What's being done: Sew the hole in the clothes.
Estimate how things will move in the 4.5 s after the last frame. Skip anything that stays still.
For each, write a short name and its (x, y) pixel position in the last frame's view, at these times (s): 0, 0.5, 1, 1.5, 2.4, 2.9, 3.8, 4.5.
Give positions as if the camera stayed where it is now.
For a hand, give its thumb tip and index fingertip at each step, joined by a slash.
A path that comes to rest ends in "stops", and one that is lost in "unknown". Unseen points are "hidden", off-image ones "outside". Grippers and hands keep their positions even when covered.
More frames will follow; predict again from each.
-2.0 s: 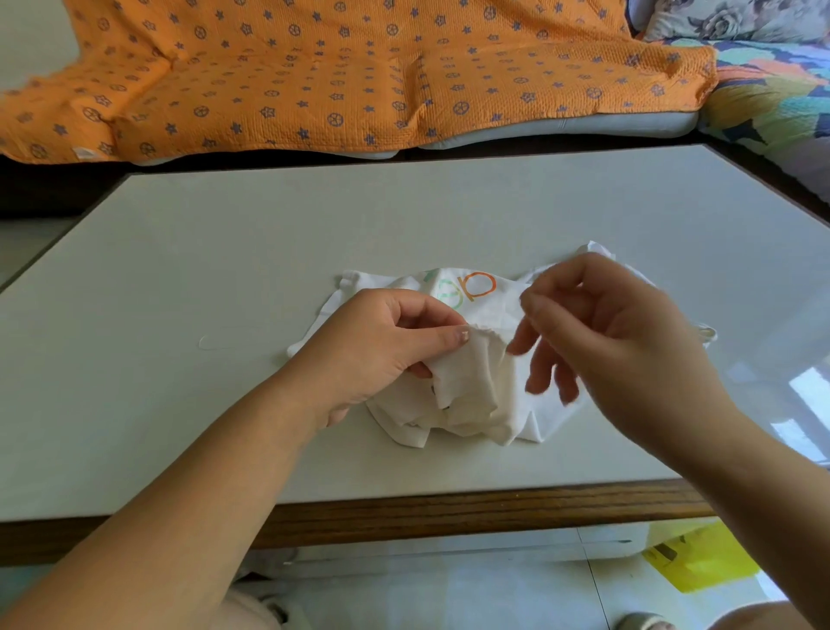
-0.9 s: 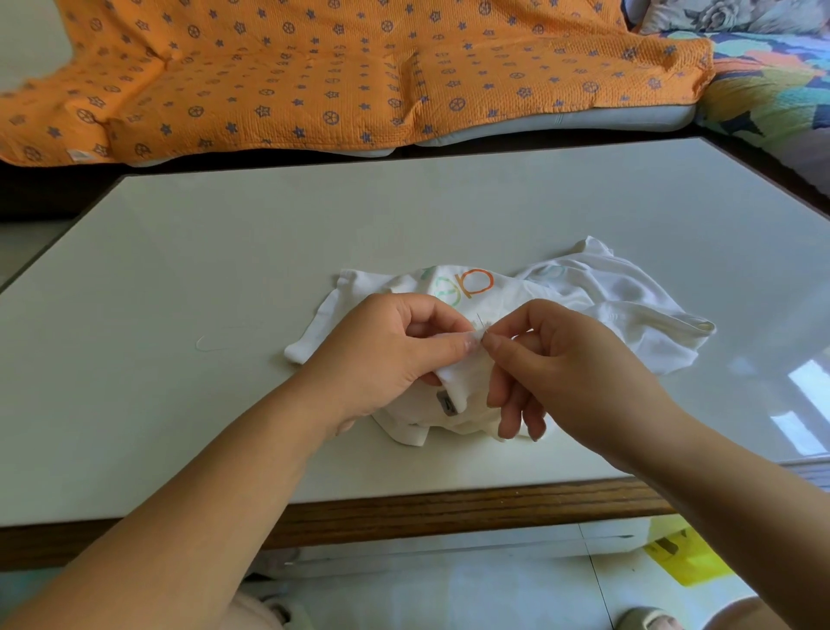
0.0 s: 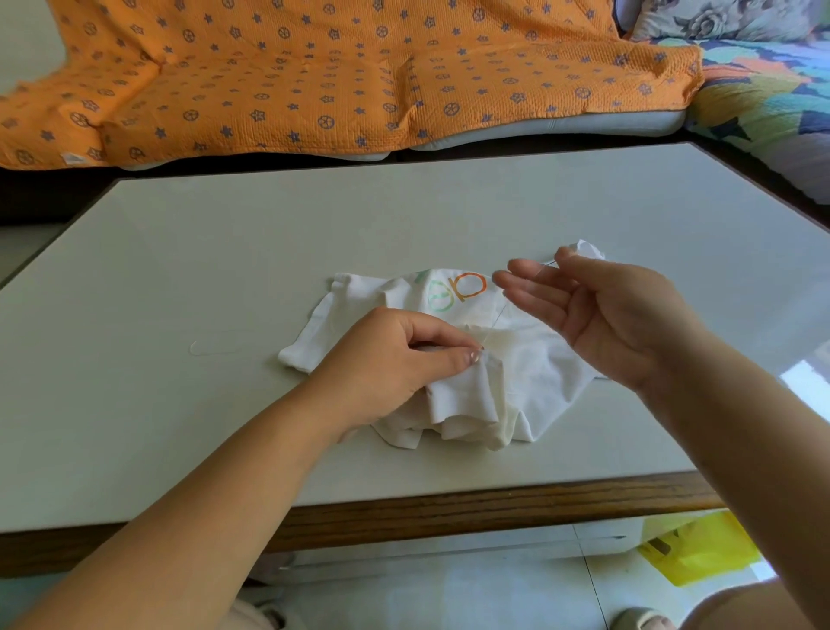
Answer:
white printed shirt: (495, 359) (492, 357) (492, 351) (471, 356) (479, 361) (479, 364) (473, 370) (467, 376)
sewing needle with white thread: (565, 249) (579, 244) (588, 263) (564, 276) (503, 307) (478, 342) (476, 347) (469, 335)
left hand: (475, 354)/(489, 351) (464, 356)/(475, 357) (429, 334)/(445, 333) (462, 333)/(469, 335) (459, 343)/(462, 339) (452, 340)/(460, 339) (468, 351)/(467, 349) (481, 350)/(475, 354)
right hand: (558, 252)/(550, 258) (589, 246)/(589, 252) (601, 268)/(603, 281) (473, 326)/(474, 332) (501, 322)/(502, 329) (496, 346)/(475, 352) (487, 356)/(480, 366) (471, 349)/(478, 349)

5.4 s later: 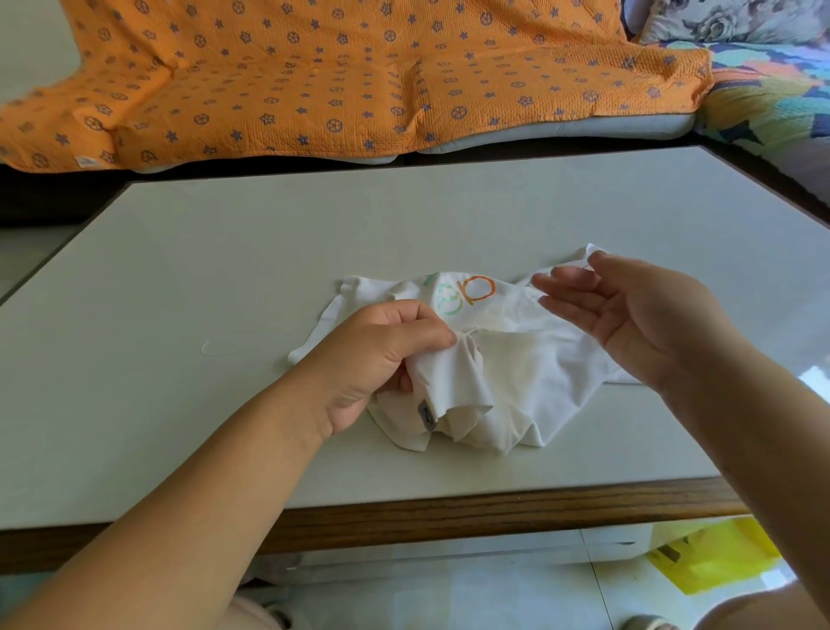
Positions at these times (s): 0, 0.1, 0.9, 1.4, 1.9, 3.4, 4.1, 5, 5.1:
sewing needle with white thread: (599, 252) (625, 245) (541, 288) (480, 320) (500, 305) (482, 333) (481, 326) (568, 259) (578, 259)
left hand: (458, 339)/(446, 341) (454, 334)/(444, 337) (433, 318)/(428, 319) (465, 323)/(461, 327) (468, 331)/(471, 322) (481, 345)/(486, 344) (482, 341)/(497, 337) (484, 353)/(493, 352) (483, 354)/(492, 354)
right hand: (597, 255)/(585, 259) (617, 250)/(606, 259) (617, 276)/(615, 285) (478, 332)/(483, 336) (506, 323)/(512, 324) (493, 338)/(493, 353) (490, 340)/(477, 333) (567, 267)/(563, 267) (574, 266)/(576, 261)

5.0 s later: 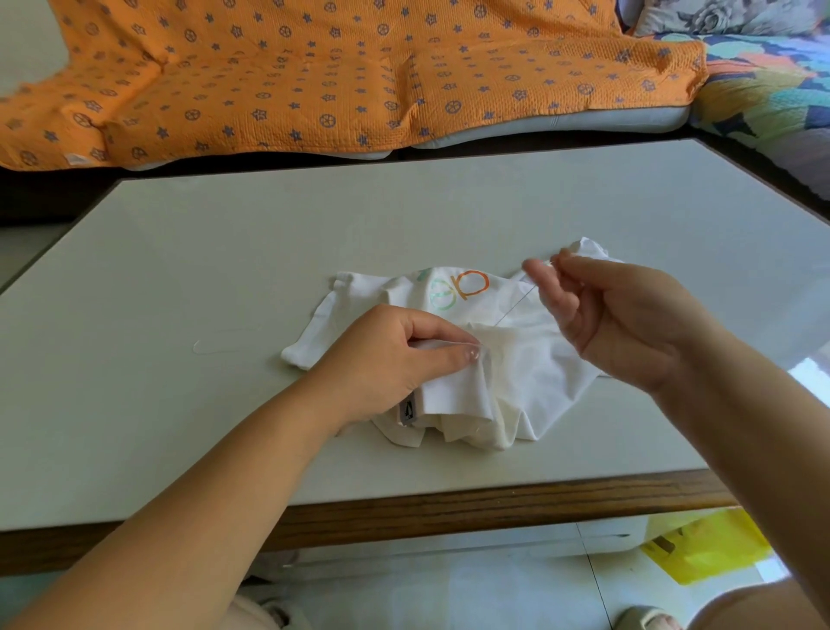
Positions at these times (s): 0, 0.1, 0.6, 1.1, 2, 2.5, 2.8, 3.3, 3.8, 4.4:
white printed shirt: (495, 359) (498, 358) (494, 352) (491, 348) (482, 354) (483, 358) (482, 360) (482, 360) (481, 362) (475, 363)
sewing needle with white thread: (560, 253) (571, 253) (586, 244) (526, 277) (487, 309) (475, 333) stops
left hand: (476, 349)/(485, 348) (475, 350)/(484, 350) (455, 347)/(468, 348) (449, 332)/(460, 331) (451, 336)/(460, 329) (449, 336)/(462, 332) (456, 337)/(464, 335) (457, 336)/(462, 334) (460, 342)/(467, 336) (477, 346)/(478, 347)
right hand: (559, 262)/(555, 262) (567, 260)/(568, 256) (592, 251)/(586, 256) (534, 281)/(533, 288) (492, 336)/(490, 337) (497, 340)/(473, 342) (492, 341)/(468, 343) (491, 341)/(473, 346) (490, 341)/(476, 350) (491, 341)/(474, 332)

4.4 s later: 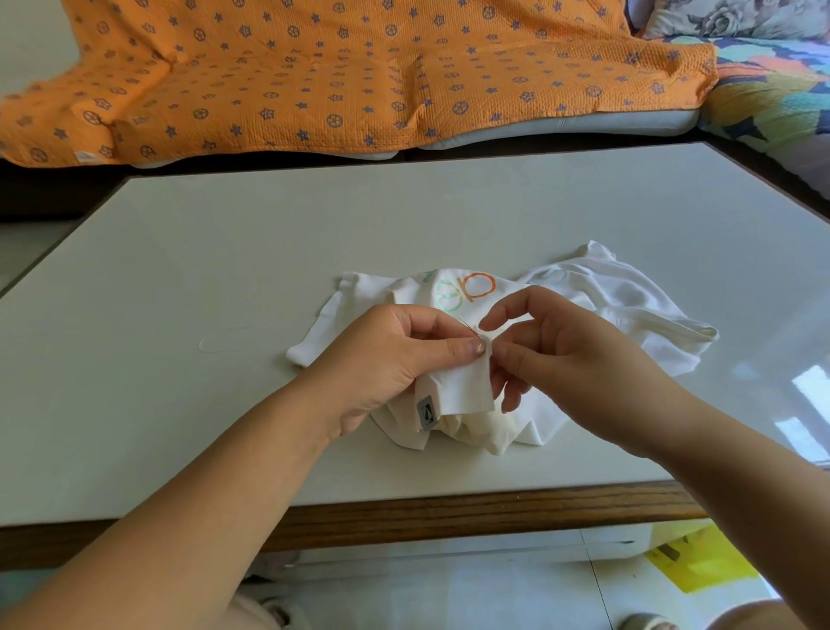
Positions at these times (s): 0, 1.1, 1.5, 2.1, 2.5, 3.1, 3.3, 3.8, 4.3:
white printed shirt: (482, 366) (495, 356) (491, 355) (491, 355) (483, 362) (487, 360) (487, 360) (476, 360) (472, 365)
sewing needle with white thread: (482, 333) (631, 221) (622, 247) (568, 270) (515, 293) (515, 290) (508, 298) (490, 318) (481, 340)
left hand: (485, 349)/(486, 350) (461, 342)/(470, 342) (449, 330)/(456, 328) (459, 324)/(463, 326) (466, 324)/(473, 328) (461, 334)/(465, 328) stops
right hand: (499, 344)/(482, 335) (632, 231)/(624, 228) (635, 252)/(625, 251) (509, 312)/(484, 339) (473, 328)/(482, 339) (501, 333)/(499, 346) (526, 312)/(502, 321) (493, 336)/(491, 341) (488, 346)/(479, 354)

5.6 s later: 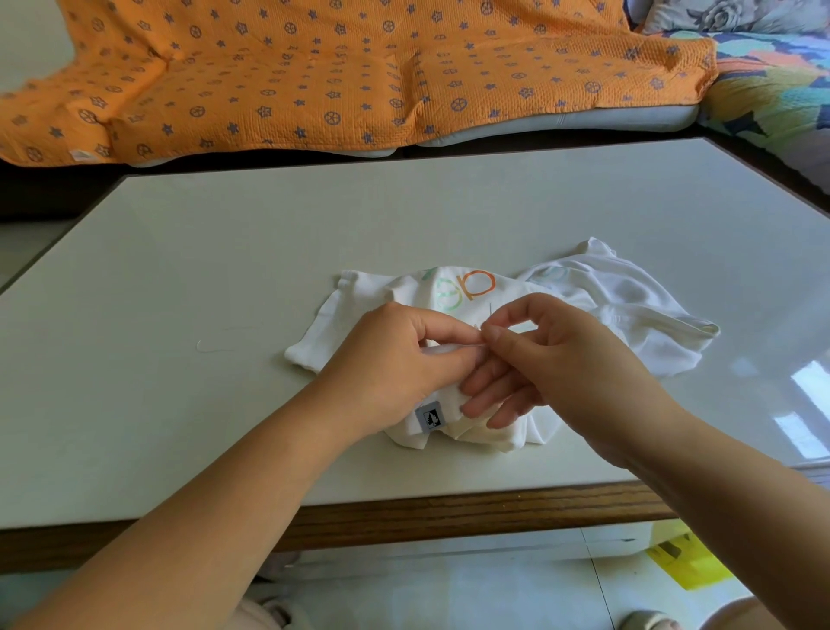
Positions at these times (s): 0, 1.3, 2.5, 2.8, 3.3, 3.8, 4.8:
white printed shirt: (488, 356) (498, 353) (484, 355) (483, 357) (484, 358) (483, 360) (475, 368)
sewing needle with white thread: (490, 313) (614, 247) (499, 298) (494, 306) (481, 330) (482, 333) (474, 331)
left hand: (489, 347)/(503, 341) (464, 352)/(474, 349) (464, 329)/(470, 327) (461, 329)/(468, 326) (467, 327)/(476, 327) (466, 329)/(475, 329) (479, 343)/(476, 342)
right hand: (488, 324)/(485, 332) (621, 249)/(610, 255) (500, 316)/(498, 319) (499, 324)/(491, 327) (494, 336)/(482, 341) (496, 338)/(480, 341) (479, 344)/(478, 342)

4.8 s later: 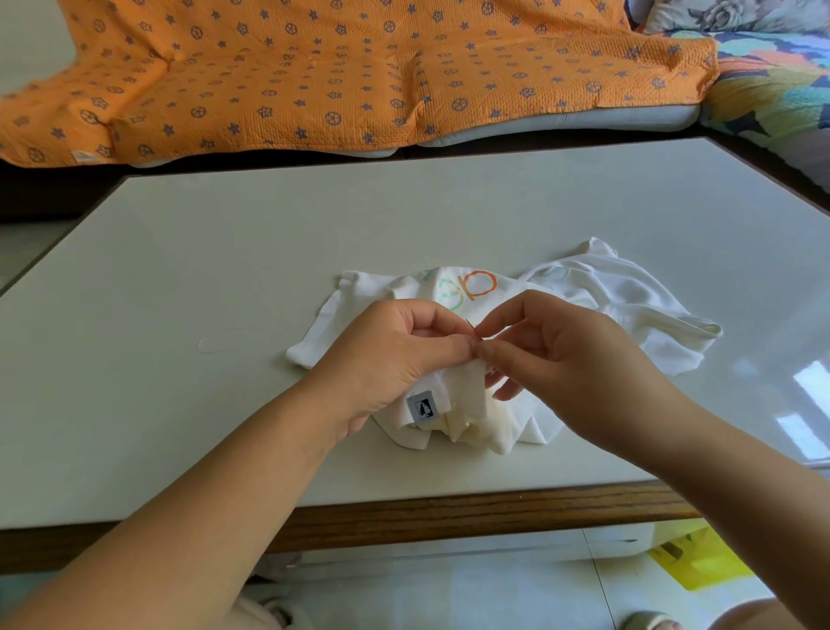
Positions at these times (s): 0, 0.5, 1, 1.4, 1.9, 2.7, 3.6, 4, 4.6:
white printed shirt: (477, 369) (498, 358) (501, 356) (502, 354) (481, 363) (491, 358) (482, 360) (485, 359) (501, 361)
sewing needle with white thread: (476, 331) (590, 243) (639, 231) (615, 252) (490, 313) (533, 297) (487, 336) (483, 317) (511, 316)
left hand: (481, 344)/(478, 342) (475, 345)/(477, 345) (476, 346)/(474, 341) (471, 340)/(468, 334) (469, 333)/(471, 330) (465, 325)/(468, 323) (467, 327)/(474, 326) (481, 336)/(486, 329) (491, 350)/(506, 341)
right hand: (481, 344)/(480, 342) (584, 250)/(584, 250) (651, 236)/(641, 240) (613, 259)/(607, 264) (480, 332)/(478, 351) (551, 308)/(521, 294) (500, 342)/(483, 339) (497, 328)/(494, 340) (518, 299)/(519, 309)

